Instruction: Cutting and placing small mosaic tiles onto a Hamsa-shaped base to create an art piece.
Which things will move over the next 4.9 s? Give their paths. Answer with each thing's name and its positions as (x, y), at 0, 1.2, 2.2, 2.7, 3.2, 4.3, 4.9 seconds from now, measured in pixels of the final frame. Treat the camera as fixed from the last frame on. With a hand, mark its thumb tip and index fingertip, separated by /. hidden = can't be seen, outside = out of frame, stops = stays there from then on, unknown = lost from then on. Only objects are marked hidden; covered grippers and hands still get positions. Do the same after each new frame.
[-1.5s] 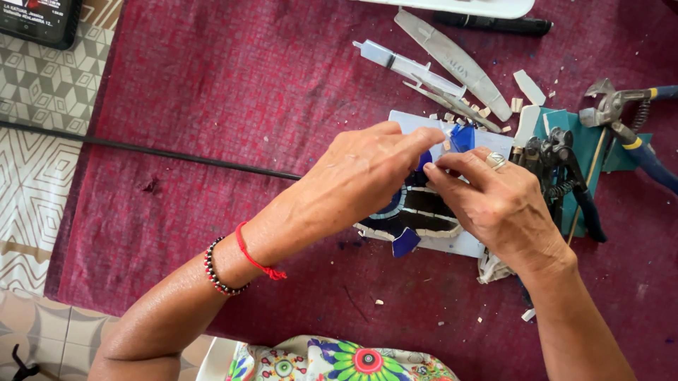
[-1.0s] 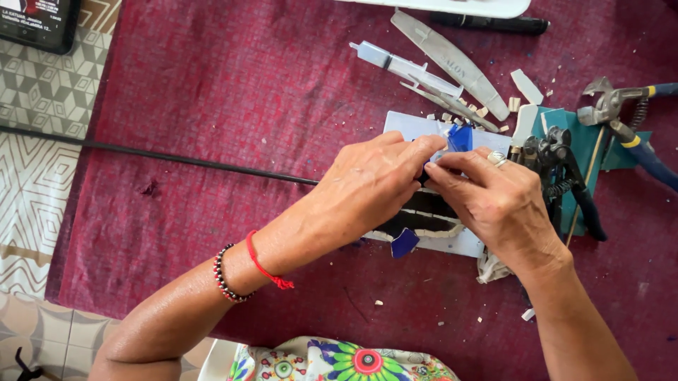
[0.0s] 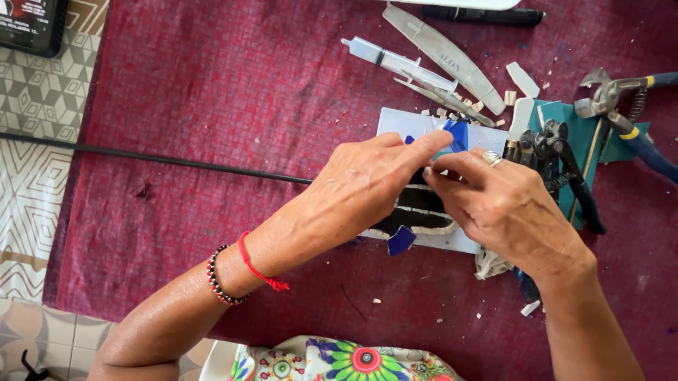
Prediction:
black wheeled tile nippers with blue handles: (559, 171) (559, 171) (559, 171) (559, 171) (543, 184) (513, 142) (498, 145)
small dark blue tile chip: hidden hidden hidden (489, 184) (557, 168) (492, 66) (484, 71)
left hand: (398, 171)/(445, 138) (381, 146)/(419, 112) (413, 159)/(452, 138) (491, 195)/(493, 177) (556, 179)/(552, 172) (485, 67)/(487, 19) (481, 71)/(476, 75)
right hand: (434, 182)/(434, 180) (423, 179)/(425, 165) (461, 172)/(488, 177) (518, 179)/(572, 169) (489, 180)/(570, 143) (484, 197)/(459, 175) (473, 213)/(449, 183)

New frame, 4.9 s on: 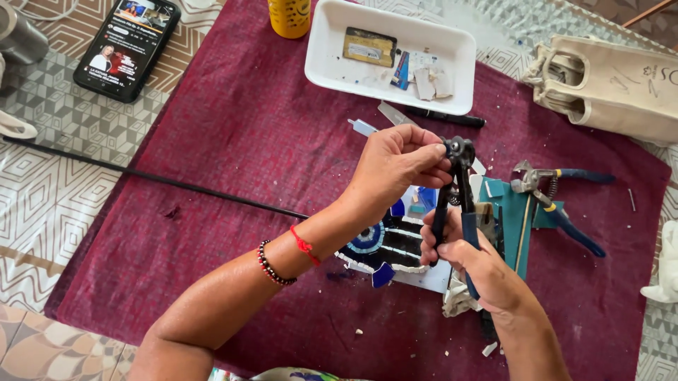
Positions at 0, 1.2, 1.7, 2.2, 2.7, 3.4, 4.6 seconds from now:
black wheeled tile nippers with blue handles: (457, 197) (441, 203) (455, 197) (459, 196) (452, 198) (449, 203) (485, 188)
small dark blue tile chip: (446, 148) (428, 154) (438, 155) (445, 154) (441, 150) hidden hidden
left hand: (444, 147)/(442, 150) (425, 151)/(423, 148) (435, 154)/(435, 152) (443, 152)/(442, 148) (439, 148)/(437, 145) (439, 156)/(436, 154) (409, 207)/(417, 212)
right hand: (441, 251)/(423, 227) (423, 250)/(416, 237) (437, 242)/(433, 226) (441, 246)/(429, 224) (441, 259)/(417, 229) (437, 263)/(431, 244) (442, 215)/(439, 196)

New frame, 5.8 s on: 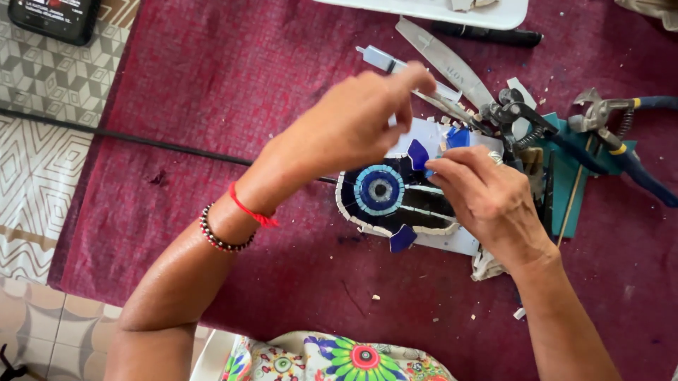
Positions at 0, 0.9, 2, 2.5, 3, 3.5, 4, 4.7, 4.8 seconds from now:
left hand: (389, 124)/(430, 94) (400, 132)/(424, 115) (411, 160)/(425, 147) (420, 156)/(431, 146) (396, 139)/(418, 128) (399, 137)/(418, 128) (397, 137)/(418, 130) (393, 145)/(416, 133) (397, 156)/(412, 139)
right hand: (432, 174)/(432, 161) (430, 173)/(415, 168) (429, 176)/(427, 164) (431, 175)/(430, 160) (429, 174)/(434, 175) (429, 175)/(434, 177) (426, 175)/(436, 179) (427, 175)/(428, 167) (426, 173)/(431, 172)

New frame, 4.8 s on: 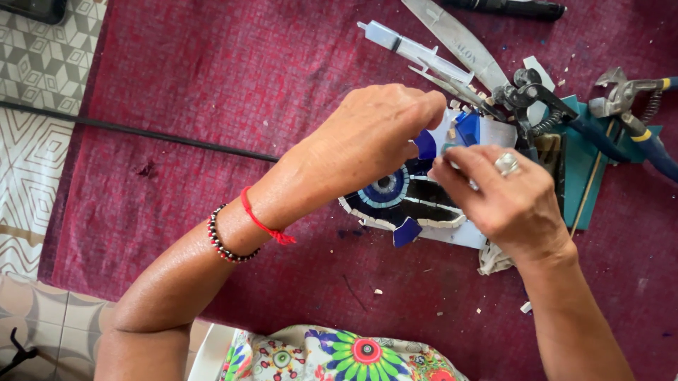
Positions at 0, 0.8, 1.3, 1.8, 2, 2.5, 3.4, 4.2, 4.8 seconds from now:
black wheeled tile nippers with blue handles: (548, 114) (548, 114) (548, 114) (548, 114) (548, 114) (542, 126) (521, 131) (511, 141) (489, 146)
small dark blue tile chip: hidden hidden (431, 151) (470, 161) (474, 162) (482, 163) (520, 155) (468, 84) (462, 86)
left hand: (403, 143)/(420, 125) (395, 133)/(401, 148) (412, 140)/(424, 145) (458, 173)/(488, 160) (463, 164)/(476, 154) (481, 166)/(472, 158) (511, 166)/(505, 157) (468, 91)/(459, 77) (461, 94)/(448, 87)
right hand: (434, 163)/(440, 162) (423, 177)/(429, 158) (439, 162)/(433, 160) (475, 163)/(468, 165) (488, 147)/(518, 111) (512, 139)/(562, 96) (465, 202)/(583, 89) (493, 214)/(462, 197) (484, 217)/(455, 198)

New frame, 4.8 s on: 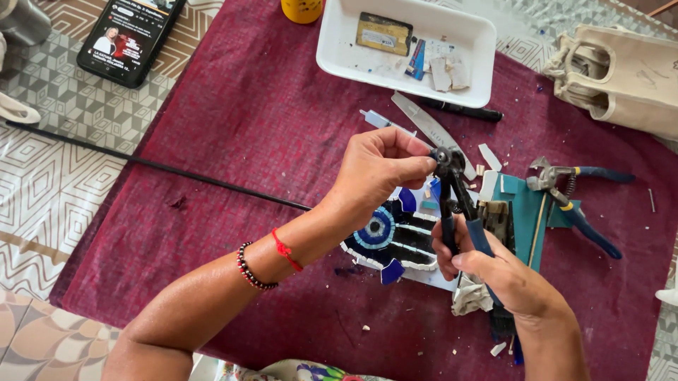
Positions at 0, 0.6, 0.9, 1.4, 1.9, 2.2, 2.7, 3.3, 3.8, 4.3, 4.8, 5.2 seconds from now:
black wheeled tile nippers with blue handles: (456, 203) (451, 207) (441, 205) (445, 202) (503, 187) (492, 182) (493, 176) stops
small dark blue tile chip: (434, 158) (431, 160) (424, 161) (422, 162) (433, 165) (430, 194) (417, 215) hidden hidden (414, 215) (415, 213) hidden
left hand: (434, 163)/(425, 158) (430, 164)/(422, 159) (424, 167)/(415, 162) (419, 168)/(416, 157) (433, 168)/(430, 165) (419, 192)/(434, 193) (404, 208)/(417, 220) (408, 211)/(413, 219) (405, 198)/(413, 204) (399, 201)/(413, 205) (396, 200)/(409, 203) (408, 203)/(415, 205)
right hand: (454, 258)/(431, 242) (443, 256)/(430, 249) (434, 256)/(424, 253) (437, 255)/(427, 240) (485, 220)/(491, 204) (463, 214)/(517, 172) (461, 210)/(463, 189) (434, 216)/(433, 209) (423, 226)/(421, 223) (421, 226)/(417, 222) (418, 221)/(421, 216) (418, 215)/(421, 214)

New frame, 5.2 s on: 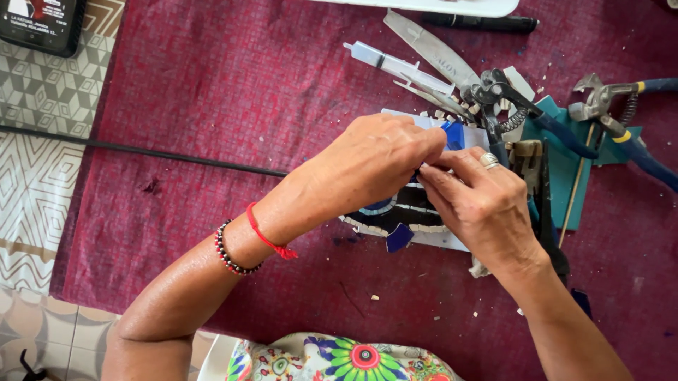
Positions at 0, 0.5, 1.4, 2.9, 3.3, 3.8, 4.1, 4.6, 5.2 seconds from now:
tiny white tile piece: hidden hidden hidden (442, 125) (442, 125) (438, 126) (450, 128) (467, 160) (464, 156)
left hand: (410, 155)/(418, 157) (409, 158)/(429, 163) (393, 158)/(421, 162) (391, 165)/(421, 164) (385, 115)/(413, 109) (391, 116)/(415, 106) (446, 131)/(453, 124) (465, 161)/(466, 156) (466, 160)/(458, 165)
right hand: (422, 170)/(426, 169) (424, 166)/(426, 166) (460, 168)/(430, 166) (508, 140)/(488, 136) (448, 135)/(450, 119) (438, 129)/(445, 129) (452, 141)/(462, 129) (476, 156)/(477, 154) (465, 153)/(469, 155)

